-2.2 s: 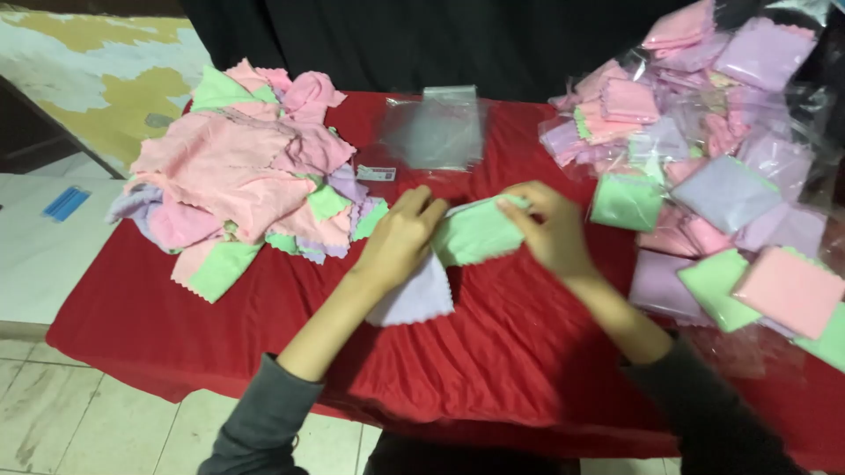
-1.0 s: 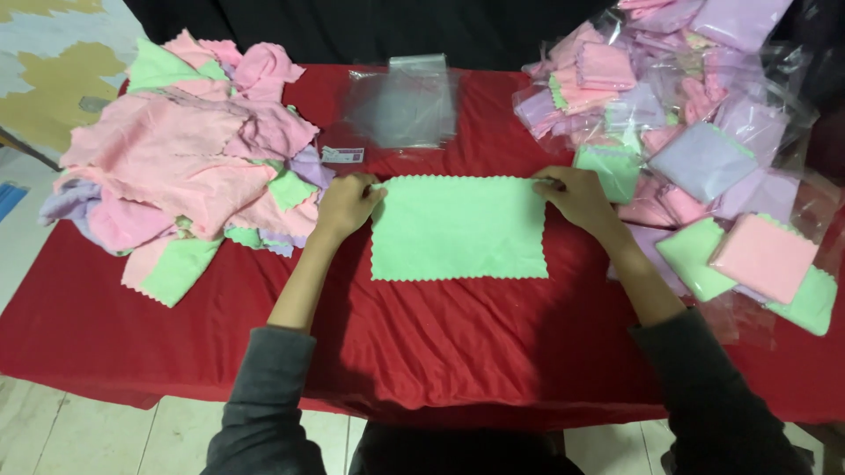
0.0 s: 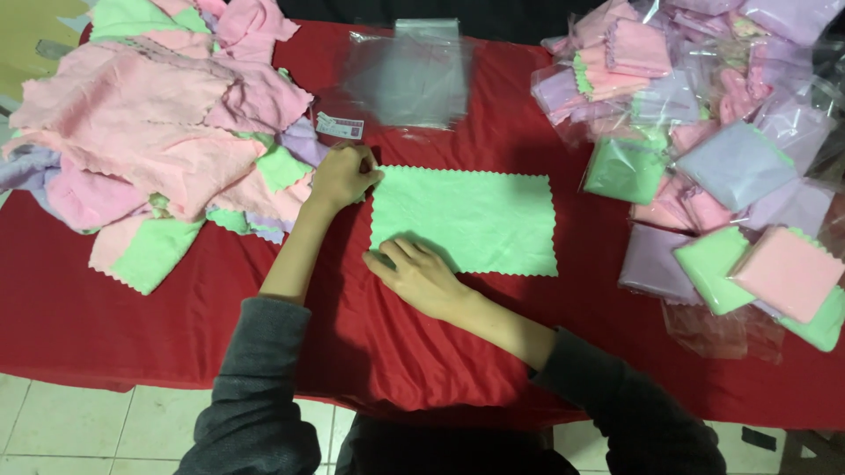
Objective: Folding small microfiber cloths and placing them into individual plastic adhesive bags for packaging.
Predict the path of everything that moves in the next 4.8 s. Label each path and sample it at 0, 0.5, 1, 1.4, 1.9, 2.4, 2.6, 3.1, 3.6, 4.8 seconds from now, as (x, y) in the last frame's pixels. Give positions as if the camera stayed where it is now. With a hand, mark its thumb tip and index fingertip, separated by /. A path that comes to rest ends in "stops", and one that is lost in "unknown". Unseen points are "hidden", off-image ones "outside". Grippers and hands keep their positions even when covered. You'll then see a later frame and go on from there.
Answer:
lavender and green cloth: (462, 220) (481, 222) (493, 223) (492, 223) (492, 222) (480, 215) (479, 215) (463, 220) (461, 225) (464, 216)
left hand: (382, 175)/(377, 171) (430, 152)/(427, 155) (484, 168)/(473, 170) (472, 169)/(478, 169) (535, 305)/(546, 277) (518, 285)/(522, 251) (511, 289)/(516, 256) (463, 290)/(464, 258) (459, 302)/(463, 273) (435, 256)/(448, 221)
right hand: (380, 269)/(370, 259) (453, 267)/(440, 259) (482, 269)/(475, 267) (501, 269)/(489, 258) (556, 201)/(552, 184) (525, 189)/(534, 173) (520, 188)/(528, 179) (474, 176)/(459, 164) (467, 202)/(450, 165) (493, 247)/(481, 242)

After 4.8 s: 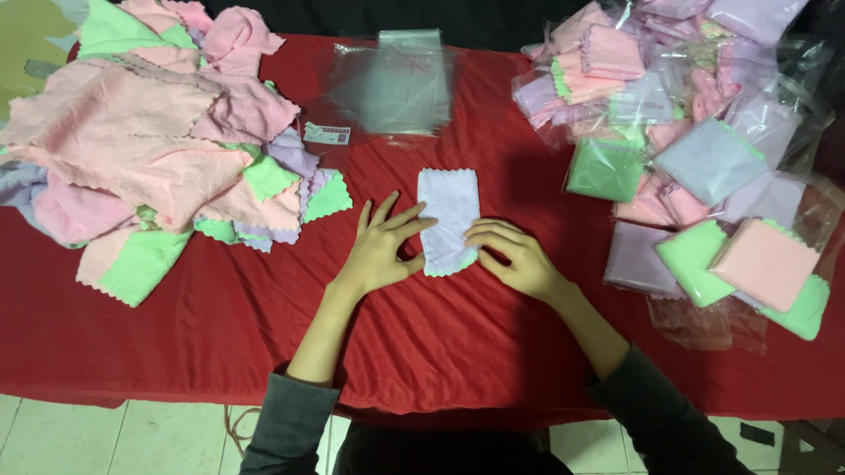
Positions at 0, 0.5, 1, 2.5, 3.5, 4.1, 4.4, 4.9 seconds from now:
lavender and green cloth: (449, 220) (451, 202) (450, 193) stops
clear plastic bag: hidden hidden hidden hidden (394, 89) (363, 70) (296, 73) (401, 143)
left hand: (421, 260)/(433, 225) (438, 210)/(429, 214) (432, 189)/(423, 205) (362, 155)/(353, 121) (416, 96)/(420, 92) (376, 47)/(376, 40) (265, 46)/(272, 39) (359, 150)/(373, 142)
right hand: (477, 250)/(465, 245) (479, 192)/(476, 191) (481, 199)/(479, 180) (504, 202)/(504, 180) (503, 201)/(502, 175) (501, 201)/(502, 174) (501, 200)/(502, 175) (488, 195)/(483, 166)

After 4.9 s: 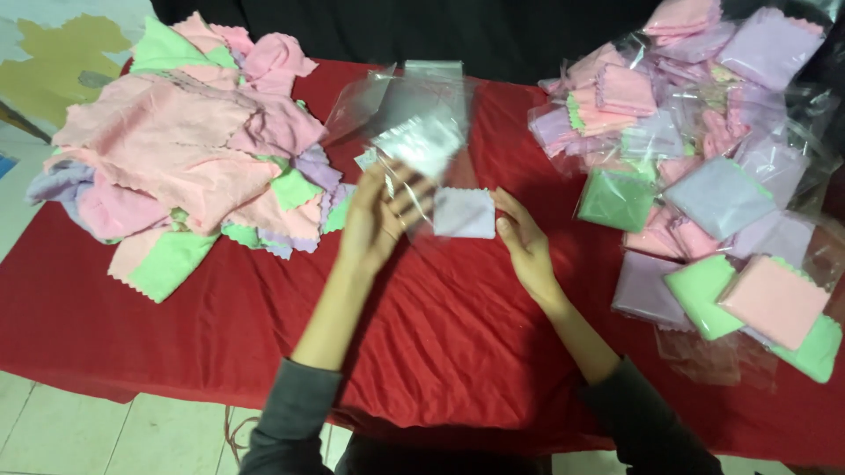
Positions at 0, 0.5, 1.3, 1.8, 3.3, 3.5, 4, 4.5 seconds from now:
lavender and green cloth: (465, 212) (465, 212) (465, 212) (465, 212) (516, 224) (499, 233) (488, 237) (490, 235)
clear plastic bag: (420, 165) (447, 212) (421, 208) (477, 179) (417, 187) (424, 189) (427, 187) (427, 197)
left hand: (381, 169)/(394, 163) (454, 226)/(453, 214) (438, 212)/(435, 210) (464, 228)/(463, 229) (397, 190)/(409, 186) (405, 190)/(418, 188) (425, 199)/(435, 193) (446, 216)/(448, 190)
right hand: (500, 219)/(496, 191) (485, 235)/(482, 231) (444, 269)/(442, 241) (515, 223)/(518, 207) (514, 223)/(517, 211) (499, 236)/(513, 208) (490, 239)/(514, 201) (494, 236)/(515, 199)

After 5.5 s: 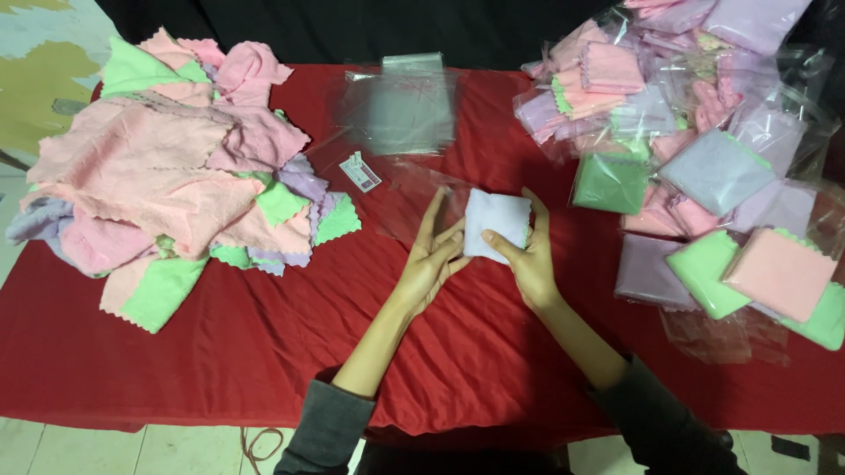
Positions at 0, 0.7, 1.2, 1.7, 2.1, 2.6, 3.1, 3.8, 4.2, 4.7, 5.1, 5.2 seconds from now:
lavender and green cloth: (496, 224) (476, 227) (470, 233) (475, 238) (473, 236) (463, 223) (432, 225) (441, 221) (425, 236) (436, 228) (442, 231) (448, 230)
clear plastic bag: (425, 205) (417, 202) (414, 202) (419, 205) (417, 205) (424, 200) (418, 207) (431, 205) (416, 224) (433, 225) (443, 228) (451, 230)
left hand: (462, 237)/(439, 190) (468, 239)/(447, 190) (458, 238)/(444, 190) (463, 245)/(460, 201) (464, 243)/(463, 206) (395, 208)/(452, 198) (377, 200)/(419, 182) (396, 208)/(432, 201) (376, 197)/(421, 182) (404, 206)/(442, 196) (413, 211)/(436, 194) (419, 214)/(435, 185)
right hand: (487, 231)/(528, 188) (489, 232)/(498, 213) (478, 235)/(485, 218) (484, 230)/(489, 212) (484, 231)/(495, 220) (475, 248)/(467, 227) (431, 291)/(427, 245) (439, 301)/(435, 244) (431, 309)/(421, 254) (431, 307)/(430, 241) (466, 261)/(454, 230) (473, 256)/(463, 230)

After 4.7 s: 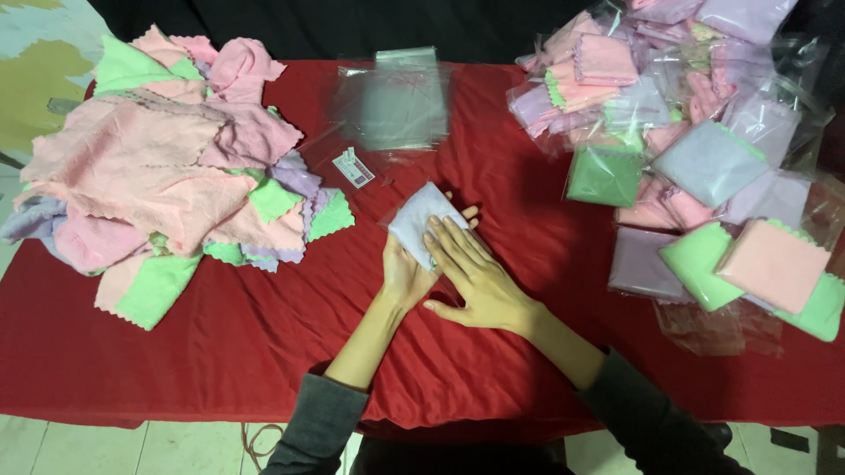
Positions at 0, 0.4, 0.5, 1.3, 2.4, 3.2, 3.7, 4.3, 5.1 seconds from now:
lavender and green cloth: (426, 223) (433, 226) (439, 225) (417, 199) (618, 48) (623, 53) stops
clear plastic bag: (424, 220) (433, 223) (441, 225) (423, 184) (618, 48) stops
pink and green cloth: (260, 223) (260, 223) (260, 223) (260, 223) (260, 223) (264, 219) (385, 285) (455, 281) (451, 203)
left hand: (395, 201)/(433, 191) (405, 206)/(428, 189) (410, 209)/(427, 180) (406, 218)/(391, 200) (383, 210)/(385, 193) (245, 185)/(240, 163) (424, 242)/(429, 226) (356, 281)/(350, 278) (373, 242)/(379, 238)
right hand: (424, 302)/(422, 236) (458, 256)/(446, 225) (466, 252)/(456, 225) (478, 224)/(469, 206) (609, 91)/(622, 48) (455, 314)/(441, 288) (429, 261)/(435, 214) (549, 257)/(548, 246) (554, 238)/(549, 224)

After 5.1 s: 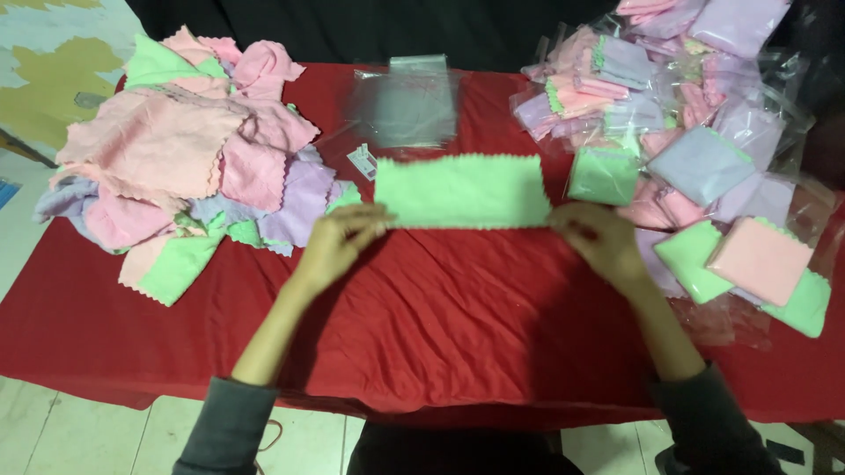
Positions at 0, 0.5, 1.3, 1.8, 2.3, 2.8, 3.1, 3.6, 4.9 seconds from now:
pink and green cloth: (461, 193) (463, 234) (464, 235) (481, 232) (496, 233) (499, 233) (491, 233) (488, 236) (462, 234)
left hand: (387, 226)/(392, 222) (393, 284)/(395, 272) (385, 203)/(380, 202) (416, 175)/(412, 175) (485, 186)/(480, 184) (463, 199)/(465, 188) (461, 269)/(448, 209) (547, 327)/(548, 288) (453, 301)/(453, 281)
right hand: (557, 229)/(552, 216) (546, 278)/(541, 271) (406, 310)/(396, 295) (435, 285)/(431, 267) (490, 281)/(482, 269) (496, 281)/(488, 270) (538, 247)/(532, 234) (527, 201)/(532, 196) (465, 196)/(455, 191)

